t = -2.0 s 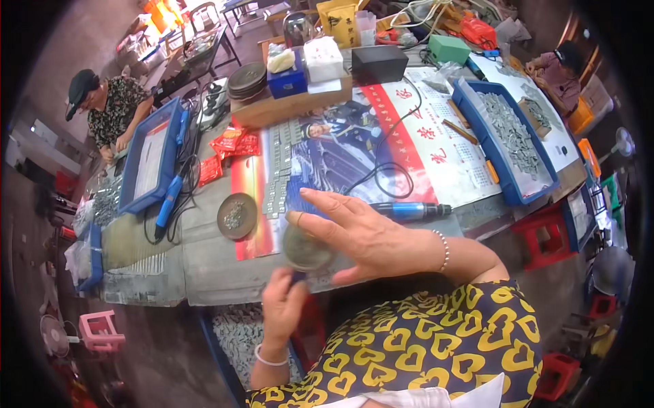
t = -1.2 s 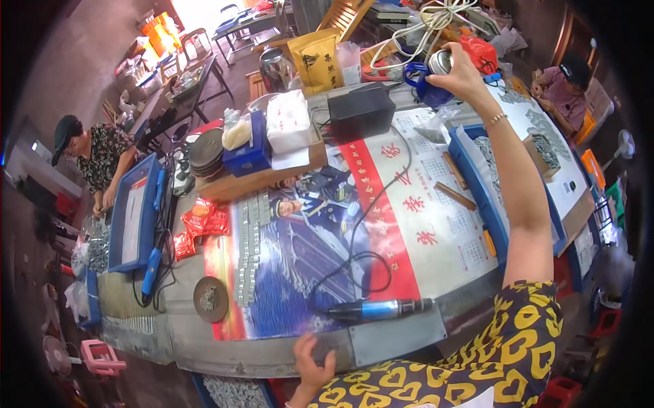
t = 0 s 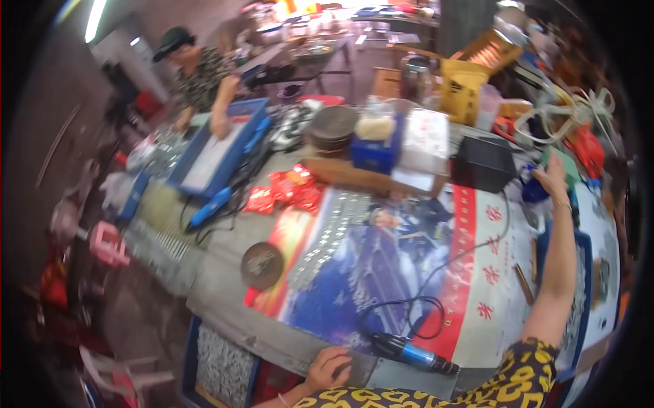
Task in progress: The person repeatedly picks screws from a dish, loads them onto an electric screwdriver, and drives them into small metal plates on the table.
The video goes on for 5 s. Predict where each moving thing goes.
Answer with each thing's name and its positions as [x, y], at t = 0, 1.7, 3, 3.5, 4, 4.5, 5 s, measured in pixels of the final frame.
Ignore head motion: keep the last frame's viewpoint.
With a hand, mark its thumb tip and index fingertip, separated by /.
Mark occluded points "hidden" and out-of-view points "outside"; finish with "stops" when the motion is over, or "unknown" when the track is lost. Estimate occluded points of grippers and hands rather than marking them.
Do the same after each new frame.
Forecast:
right hand: [539, 173]/[551, 151] outside outside/[327, 402] outside unknown

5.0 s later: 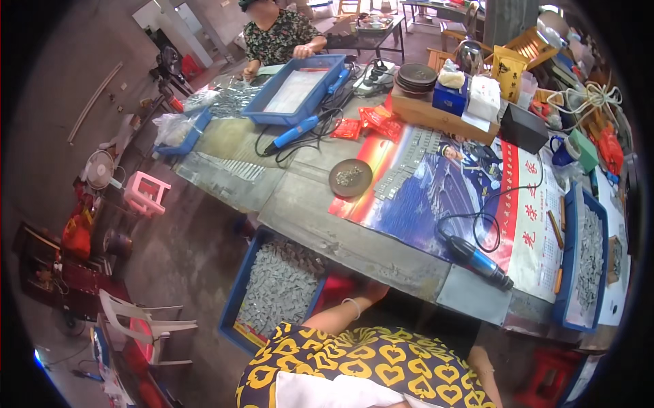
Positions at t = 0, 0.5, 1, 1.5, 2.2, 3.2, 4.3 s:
black and blue electric screwdriver: [479, 262] [479, 262] [475, 255] [472, 254] [496, 264] [482, 276] [466, 302]
left hand: [391, 280]/[394, 269] [376, 290]/[373, 280] [383, 309]/[371, 287] [391, 296]/[377, 281] [347, 292]/[352, 269] unknown
right hand: [470, 360]/[469, 358] [483, 289]/[489, 271] [476, 275]/[486, 248] [472, 270]/[481, 244] [482, 281]/[486, 253] [471, 293]/[468, 268] [455, 319]/[453, 292]

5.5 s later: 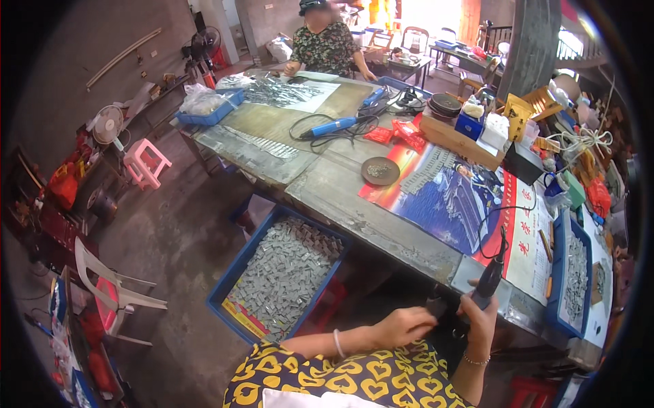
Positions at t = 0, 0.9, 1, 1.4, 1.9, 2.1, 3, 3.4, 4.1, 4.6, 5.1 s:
black and blue electric screwdriver: [481, 294] [467, 282] [477, 277] [492, 266] [489, 274] [491, 279] [494, 291] [497, 265] [512, 236] [531, 253] [512, 240]
left hand: [426, 331]/[432, 325] [466, 344]/[482, 333] [462, 337]/[477, 327] [434, 321]/[438, 319] [416, 327]/[418, 324] [417, 326]/[420, 324] [410, 302]/[406, 277] [389, 319]/[392, 288] [384, 301]/[380, 292] [397, 308]/[394, 301] [384, 282]/[387, 274]
right hand: [464, 302]/[470, 285] [453, 285]/[466, 270] [461, 282]/[471, 268] [475, 273]/[481, 257] [474, 278]/[478, 264] [476, 284]/[478, 270] [477, 294]/[479, 279] [484, 271]/[481, 256] [505, 240]/[495, 232] [528, 255]/[519, 246] [507, 241]/[499, 233]

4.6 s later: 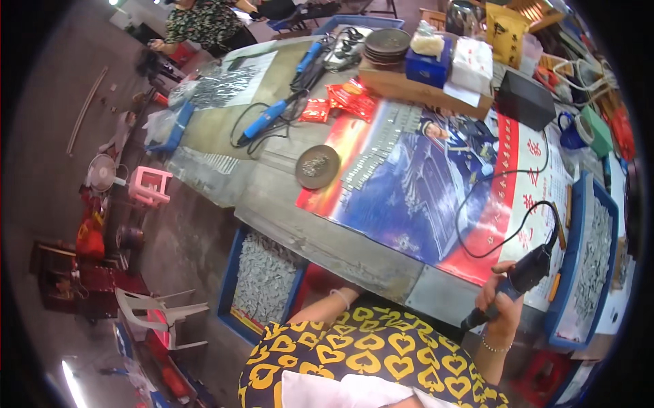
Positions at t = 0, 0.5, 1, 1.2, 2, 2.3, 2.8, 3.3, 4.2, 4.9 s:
black and blue electric screwdriver: [510, 287] [477, 272] [463, 277] [468, 273] [476, 278] [498, 296] [467, 342] [461, 338] [450, 335] [444, 335]
small screw: hidden hidden hidden hidden [325, 179] [396, 249] [416, 279] [414, 278] [415, 280] [416, 284]
left hand: [383, 293]/[382, 282] [332, 300]/[342, 285] [313, 172]/[312, 166] [320, 164]/[317, 161] [328, 184]/[329, 185] [385, 249]/[392, 252] [407, 269]/[414, 275] [406, 268]/[414, 276] [409, 270]/[416, 278] [409, 275]/[418, 283]
right hand: [499, 296]/[498, 265] [464, 281]/[467, 249] [445, 285]/[454, 254] [450, 280]/[459, 253] [459, 284]/[467, 255] [503, 307]/[515, 249] [453, 384]/[511, 327] [443, 381]/[505, 328] [431, 378]/[474, 325] [426, 374]/[466, 323]

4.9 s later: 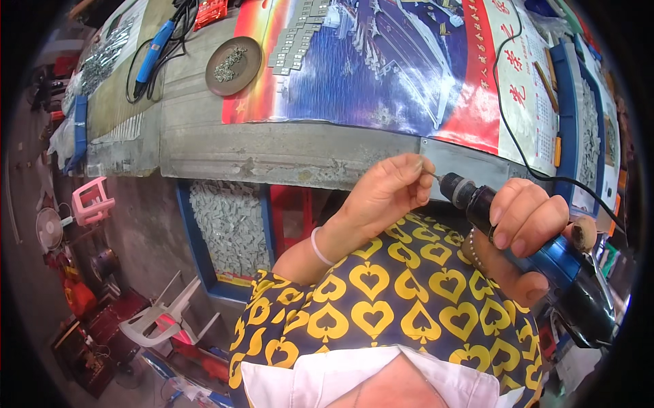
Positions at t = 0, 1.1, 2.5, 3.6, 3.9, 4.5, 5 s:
black and blue electric screwdriver: [542, 255] [542, 237] [546, 191] [571, 189] [569, 192] [568, 178] [560, 172]
left hand: [414, 162]/[429, 170] [405, 150]/[431, 161] [236, 98]/[236, 94] [362, 34]/[362, 31] [341, 52]/[342, 49] [334, 10]/outside [347, 37]/[352, 21]
right hand: [525, 316]/[578, 234] [528, 296]/[580, 209] [549, 226]/[585, 153] [544, 187]/[576, 145] [542, 191]/[561, 141] [563, 194]/[577, 143] [558, 182]/[569, 141]

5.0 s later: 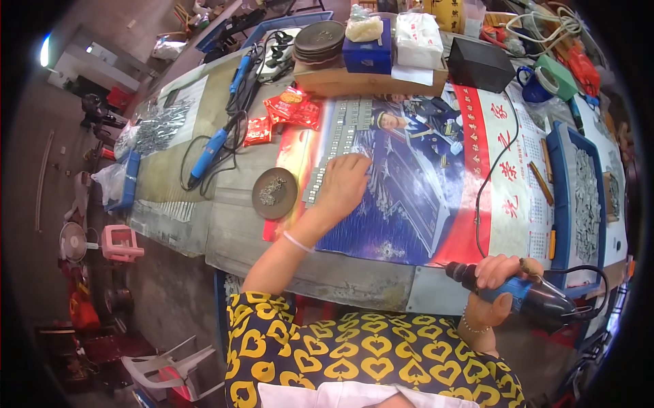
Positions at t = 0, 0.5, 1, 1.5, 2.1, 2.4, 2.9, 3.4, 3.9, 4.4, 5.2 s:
black and blue electric screwdriver: [513, 290] [516, 305] [517, 296] [507, 302] [483, 308] [462, 295] [428, 271] [416, 263] [399, 258] [392, 256] [389, 253]
small metal plates: hidden hidden [357, 127] [387, 207] [397, 230] [389, 241] [389, 244] stops
left hand: [365, 174]/[368, 161] [361, 154]/[363, 140] [372, 147]/[367, 128] [393, 235]/[397, 211] [393, 234]/[392, 224] [384, 245]/[383, 237] [381, 252]/[382, 242] [373, 256]/[376, 245] [374, 257]/[376, 245] [375, 256]/[380, 243] [378, 255]/[384, 233]
right hand: [505, 301]/[529, 258] [506, 316]/[533, 271] [510, 306]/[533, 260] [502, 320]/[527, 267] [479, 325]/[504, 270] [458, 320]/[489, 255] [424, 286]/[444, 238] [414, 288]/[430, 230] [394, 282]/[408, 227] [385, 285]/[398, 228] [371, 269]/[390, 241]

